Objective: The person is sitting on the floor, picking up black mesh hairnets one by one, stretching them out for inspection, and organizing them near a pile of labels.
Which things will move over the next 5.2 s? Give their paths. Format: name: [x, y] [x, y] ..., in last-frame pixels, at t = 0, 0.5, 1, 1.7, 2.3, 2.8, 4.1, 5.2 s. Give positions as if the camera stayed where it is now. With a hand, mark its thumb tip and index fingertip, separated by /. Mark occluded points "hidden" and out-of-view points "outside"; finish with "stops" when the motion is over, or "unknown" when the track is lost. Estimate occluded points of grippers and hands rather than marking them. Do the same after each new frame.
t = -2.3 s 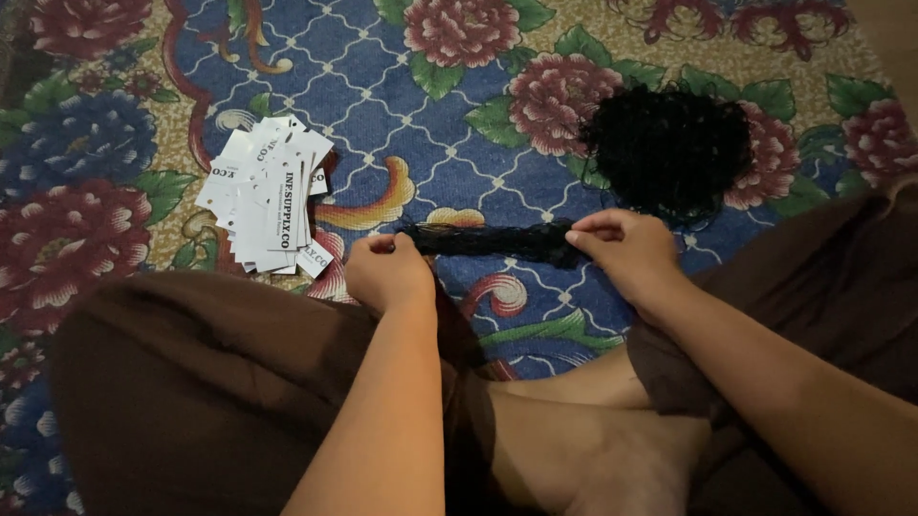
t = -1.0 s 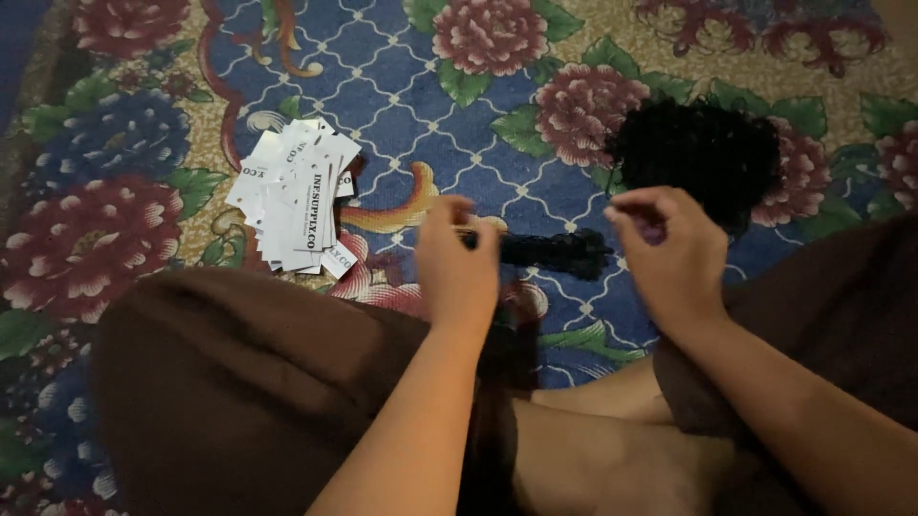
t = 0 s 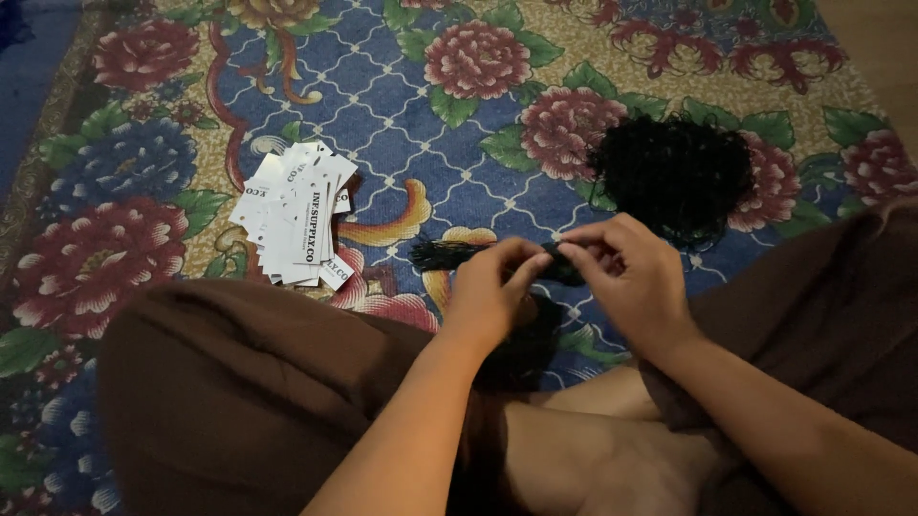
thin black string: [554, 251] [533, 228] [501, 240] [495, 245] hidden hidden hidden hidden
thin black string: hidden hidden hidden hidden hidden [611, 225] [527, 249] [559, 236]
left hand: [546, 265]/[550, 267] [464, 240]/[466, 244] [415, 244]/[415, 246] [421, 250]/[407, 249] [414, 235]/[393, 243] [484, 226]/[484, 225] [511, 226]/[521, 225] [514, 246]/[521, 251]
right hand: [561, 247]/[566, 241] [607, 224]/[613, 226] [586, 246]/[589, 247] [578, 253]/[582, 251] [637, 186]/[635, 189] [615, 209]/[615, 215] [555, 275]/[553, 271] [606, 232]/[610, 241]

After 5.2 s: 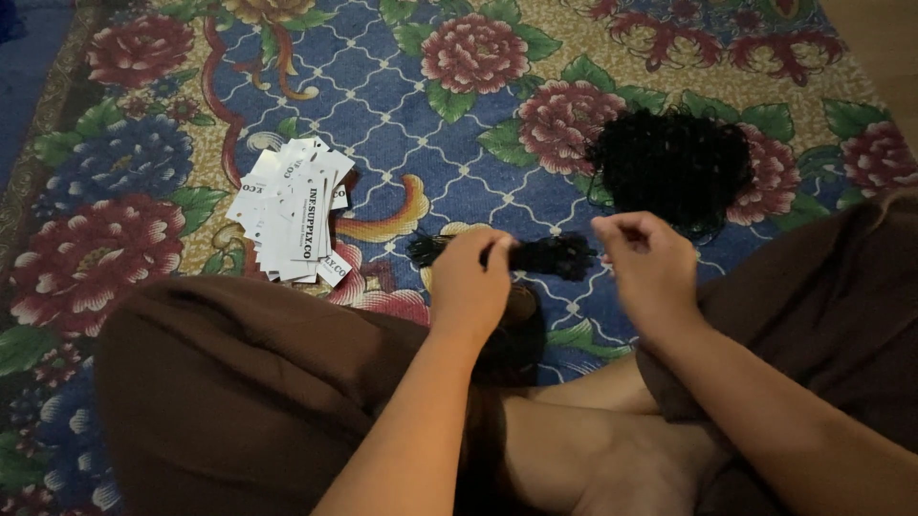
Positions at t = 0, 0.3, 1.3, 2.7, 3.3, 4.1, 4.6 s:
thin black string: [551, 231] [529, 224] [493, 240] hidden hidden hidden hidden
thin black string: hidden hidden hidden [640, 212] [650, 203] [627, 228] [642, 223]
left hand: [505, 241]/[512, 246] [442, 237]/[449, 240] [413, 246]/[398, 245] [407, 245]/[391, 243] stops
right hand: [597, 227]/[602, 236] [613, 217]/[620, 224] [580, 242]/[591, 240] [653, 211]/[659, 205] [664, 197]/[666, 198] [617, 235]/[625, 224] [668, 213]/[658, 212]

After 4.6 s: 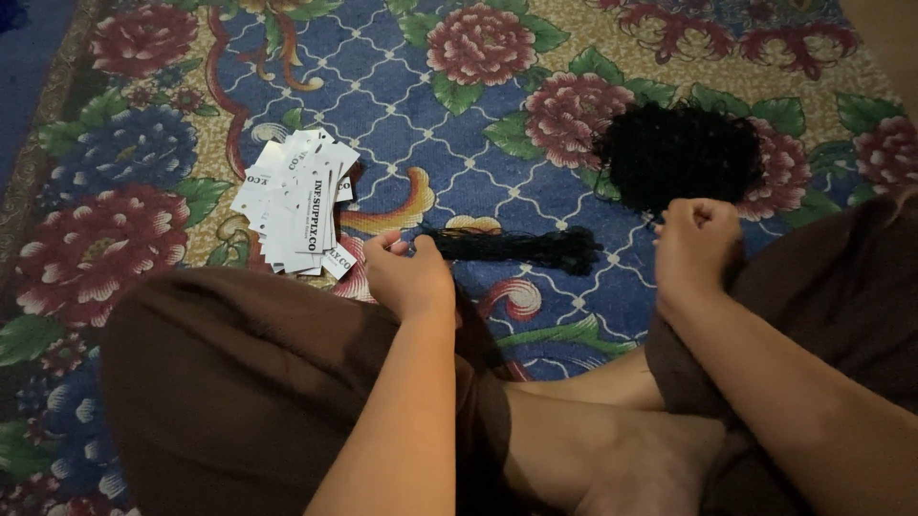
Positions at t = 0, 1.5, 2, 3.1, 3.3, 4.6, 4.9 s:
thin black string: [656, 221] [642, 220] [624, 230] [564, 243] [536, 230] [542, 241] [549, 241]
left hand: [418, 243]/[400, 236] [422, 240]/[403, 232] [430, 238]/[410, 231] [551, 246]/[557, 246] [528, 229]/[534, 236] [533, 242]/[546, 260] [547, 245]/[535, 231]
right hand: [683, 212]/[672, 210] [633, 233]/[651, 205] [635, 228]/[696, 190] [598, 224]/[578, 223] [663, 210]/[655, 193] [554, 253]/[542, 233] [558, 247]/[555, 236]

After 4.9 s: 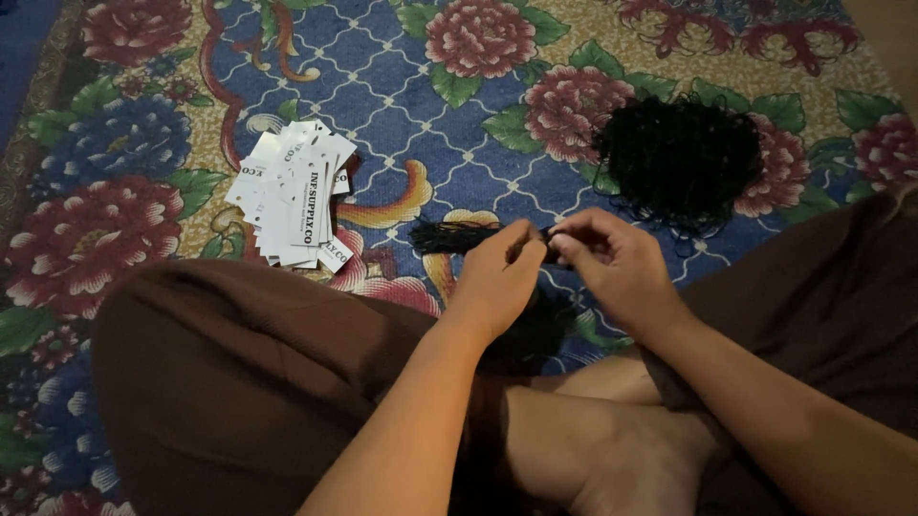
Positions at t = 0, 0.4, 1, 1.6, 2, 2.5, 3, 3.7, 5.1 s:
thin black string: [546, 235] [558, 208] [508, 227] [501, 231] [504, 229] hidden hidden hidden hidden
thin black string: hidden hidden hidden hidden hidden [601, 198] [582, 209] [552, 233] [571, 221]
left hand: [545, 239]/[533, 225] [491, 224]/[495, 251] [423, 238]/[428, 240] [417, 233]/[413, 235] [415, 232]/[390, 233] [414, 227]/[391, 229] [511, 221]/[518, 225] [557, 236]/[546, 230] [532, 240]/[538, 241]
right hand: [556, 241]/[553, 231] [631, 202]/[629, 200] [597, 228]/[601, 227] [582, 243]/[587, 242] [595, 238]/[596, 231] [604, 205]/[601, 200] [589, 202]/[596, 200] [555, 251]/[557, 243] [611, 211]/[614, 216]

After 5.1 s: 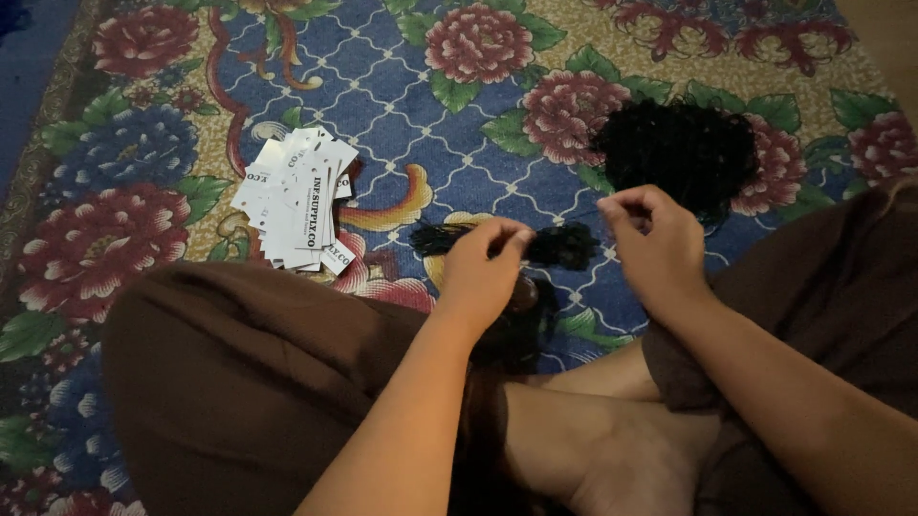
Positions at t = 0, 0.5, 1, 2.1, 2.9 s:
thin black string: [564, 216] [529, 210] [502, 225] hidden hidden
left hand: [526, 235]/[532, 237] [443, 225]/[447, 228] [426, 232]/[422, 234] [419, 235]/[402, 229] [446, 224]/[431, 215]
right hand: [603, 207]/[607, 211] [617, 201]/[620, 208] [590, 230]/[597, 230] [626, 207]/[633, 201] [628, 208]/[632, 203]

